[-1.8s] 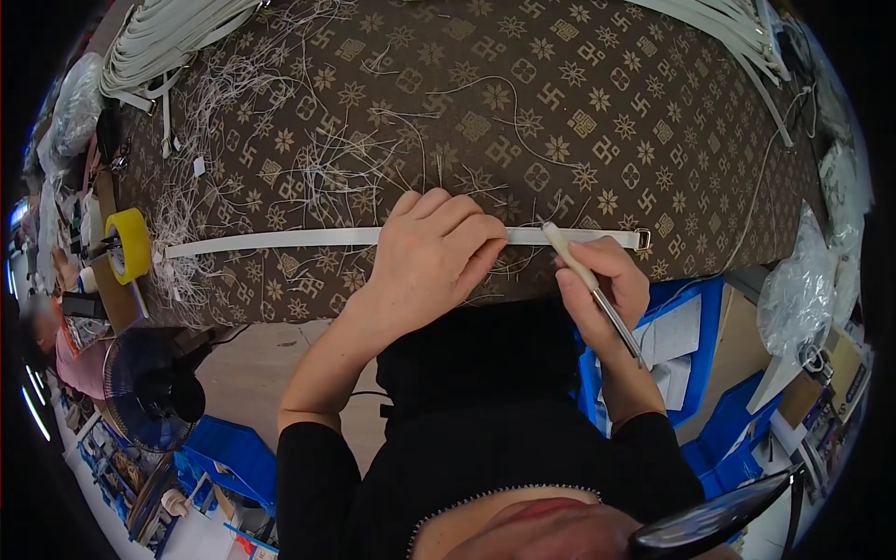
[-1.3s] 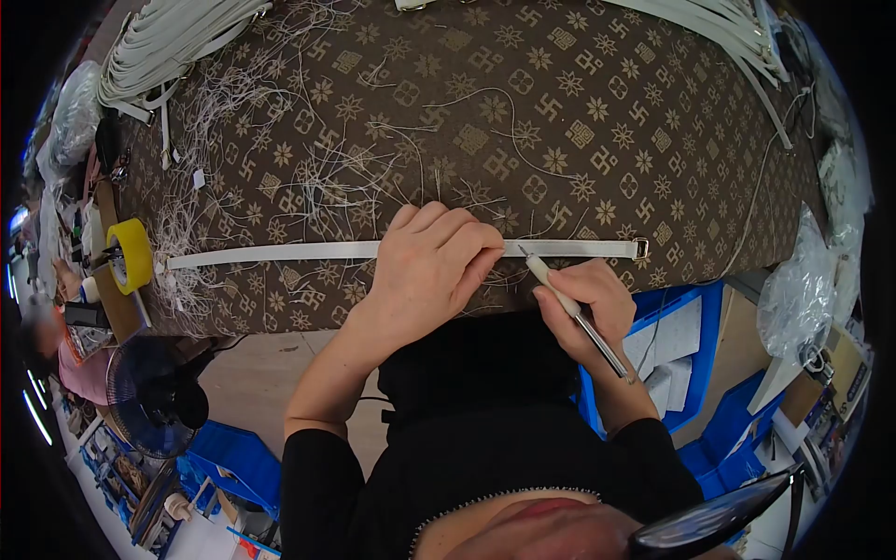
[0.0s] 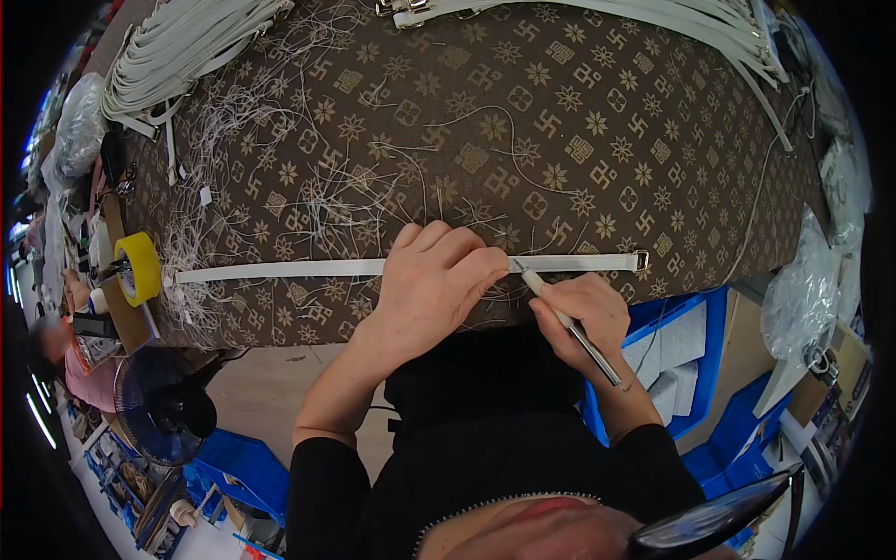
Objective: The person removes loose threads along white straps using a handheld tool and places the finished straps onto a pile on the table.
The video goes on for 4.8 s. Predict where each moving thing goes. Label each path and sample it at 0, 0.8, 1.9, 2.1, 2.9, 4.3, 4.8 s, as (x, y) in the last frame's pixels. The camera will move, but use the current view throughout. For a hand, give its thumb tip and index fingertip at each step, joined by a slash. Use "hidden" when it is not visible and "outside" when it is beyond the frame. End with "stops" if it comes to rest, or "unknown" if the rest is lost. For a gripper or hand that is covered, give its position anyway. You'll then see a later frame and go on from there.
metal thread-trimming tool with white grip: (568, 322) (567, 322) (568, 323) (567, 323) (565, 325) (599, 315) (597, 324)
white strap with metal buckle: (375, 267) (375, 267) (376, 266) (376, 266) (377, 268) (359, 276) (351, 274)
left hand: (499, 271)/(499, 262) (500, 272)/(500, 261) (502, 266)/(501, 257) (502, 264)/(501, 256) (501, 263)/(504, 257) (473, 269)/(480, 254) (473, 286)/(482, 264)
right hand: (532, 300)/(545, 289) (530, 301)/(542, 289) (532, 301)/(539, 294) (532, 302)/(540, 295) (531, 302)/(534, 295) (557, 297)/(567, 279) (556, 309)/(565, 284)

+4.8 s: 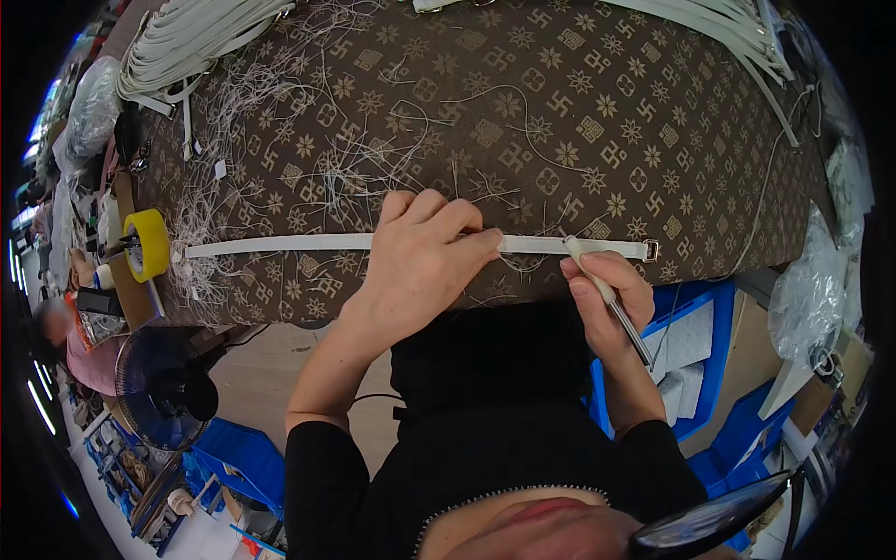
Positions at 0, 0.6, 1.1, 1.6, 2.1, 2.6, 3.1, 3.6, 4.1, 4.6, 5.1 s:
metal thread-trimming tool with white grip: (609, 298) (585, 312) (588, 313) (578, 313) (572, 308) (569, 307) (569, 307) (568, 308) (579, 308) (612, 298) (628, 294)
white strap with metal buckle: (364, 242) (379, 244) (383, 244) (382, 243) (383, 243) (384, 244) (384, 243) (383, 242) (381, 243) (396, 240) (374, 252)
left hand: (486, 259)/(495, 236) (496, 244)/(494, 238) (502, 242)/(496, 239) (501, 240)/(496, 238) (509, 235)/(506, 232) (506, 237)/(505, 229) (507, 237)/(504, 230) (512, 235)/(506, 231) (505, 231)/(500, 227) (237, 180)/(216, 162) (487, 260)/(496, 245)
right hand: (568, 284)/(578, 257) (545, 291)/(556, 266) (543, 298)/(555, 271) (533, 291)/(548, 271) (535, 283)/(546, 265) (530, 284)/(544, 265) (529, 284)/(542, 268) (530, 284)/(542, 268) (537, 287)/(549, 272) (582, 282)/(593, 258) (609, 277)/(615, 255)

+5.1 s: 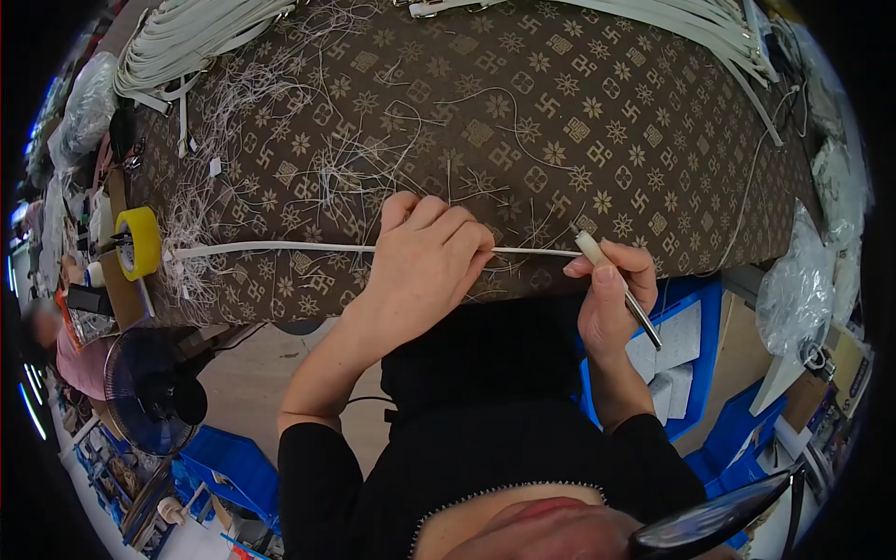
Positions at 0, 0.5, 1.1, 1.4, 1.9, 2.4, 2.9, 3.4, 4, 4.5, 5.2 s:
metal thread-trimming tool with white grip: (616, 286) (609, 282) (611, 279) (611, 279) (608, 277) (607, 277) (605, 278) (610, 264) (606, 263) (606, 263) (561, 297)
white strap with metal buckle: (367, 249) (356, 249) (384, 247) (385, 243) (383, 243) (381, 240) (387, 239) (391, 235) (353, 239) (332, 241) (352, 239)
left hand: (477, 255)/(487, 241) (481, 263)/(477, 225) (509, 247)/(506, 238) (504, 240)/(514, 222) (500, 240)/(500, 233) (505, 240)/(506, 224) (510, 229)/(506, 223) (504, 222)/(507, 215) (474, 229)/(487, 213) (446, 240)/(453, 229) (465, 227)/(462, 220)
right hand: (597, 269)/(602, 249) (585, 261)/(587, 241) (587, 257)/(588, 238) (578, 259)/(588, 237) (576, 259)/(585, 236) (575, 258)/(586, 236) (573, 258)/(583, 237) (579, 244)/(586, 220) (573, 241)/(583, 216) (575, 241)/(584, 215) (518, 277)/(533, 257)

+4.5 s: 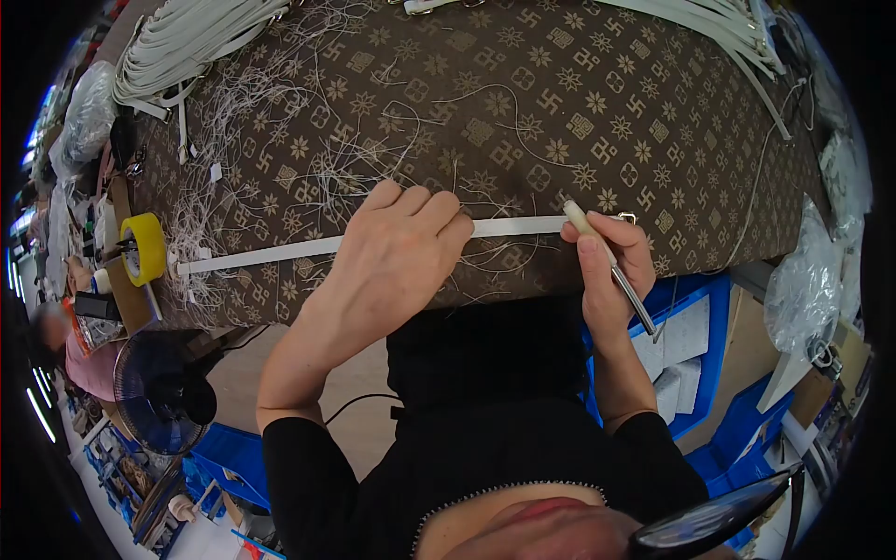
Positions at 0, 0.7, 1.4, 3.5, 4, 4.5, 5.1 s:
metal thread-trimming tool with white grip: (610, 265) (565, 299) (557, 294) (555, 294) (554, 293) (554, 294) (545, 291)
white strap with metal buckle: (333, 245) (351, 242) stops
left hand: (447, 242)/(454, 232) (466, 229)/(463, 222) stops
right hand: (579, 242)/(588, 215) (521, 278)/(535, 259) (515, 271)/(526, 255) (513, 272)/(523, 256) (512, 270)/(524, 254) (512, 271)/(525, 255) (502, 273)/(513, 255)

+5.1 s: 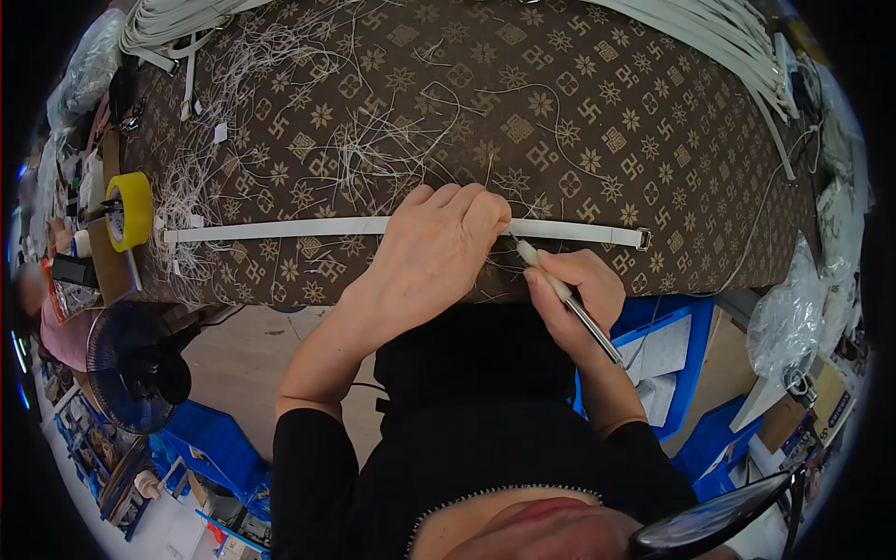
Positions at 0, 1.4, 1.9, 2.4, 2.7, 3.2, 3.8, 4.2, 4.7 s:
metal thread-trimming tool with white grip: (567, 297) (564, 300) (566, 298) (569, 299) (623, 299) (610, 263) (783, 187) hidden (797, 153)
white strap with metal buckle: (378, 225) (377, 226) (376, 225) (372, 226) (396, 229) (304, 235) (394, 105) hidden hidden
left hand: (492, 226)/(492, 219) (484, 232)/(492, 220) (492, 225)/(492, 218) (483, 216)/(481, 207) (369, 184)/(350, 135) (459, 229)/(451, 218) (264, 152)/(270, 140) outside outside
right hand: (524, 275)/(540, 258) (522, 272)/(537, 259) (523, 272)/(539, 257) (526, 273)/(543, 258) (598, 272)/(599, 254) (574, 226)/(586, 198) (777, 110)/(783, 103) unknown

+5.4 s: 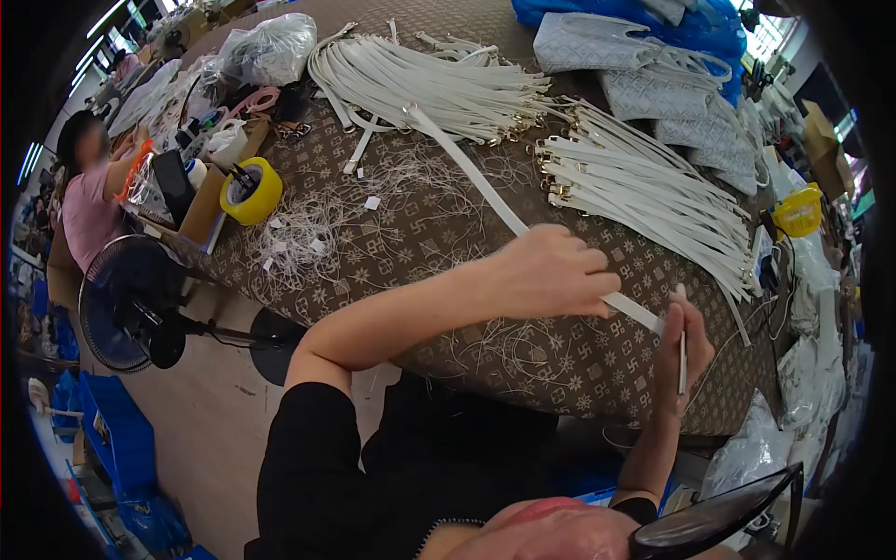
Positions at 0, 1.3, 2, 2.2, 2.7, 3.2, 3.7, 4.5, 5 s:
metal thread-trimming tool with white grip: (683, 343) (620, 371) (614, 369) (634, 371) (623, 379) (622, 380) (621, 380) (595, 398) (594, 396)
white strap with metal buckle: (512, 221) (491, 316) (493, 322) stops
left hand: (603, 313)/(610, 287) (559, 359)/(562, 337) (558, 348)/(559, 343) (555, 347)/(556, 342) (550, 344)/(560, 340) (548, 358)/(566, 336) (552, 350)/(556, 346) (555, 345)/(563, 337) (555, 346)/(563, 337)
right hand: (673, 304)/(676, 295) (604, 352)/(615, 335) (598, 352)/(610, 334) (626, 357)/(624, 337) (629, 370)/(610, 349) (626, 369)/(609, 350) (623, 369)/(609, 350) (573, 381)/(586, 372) (572, 379)/(584, 371)

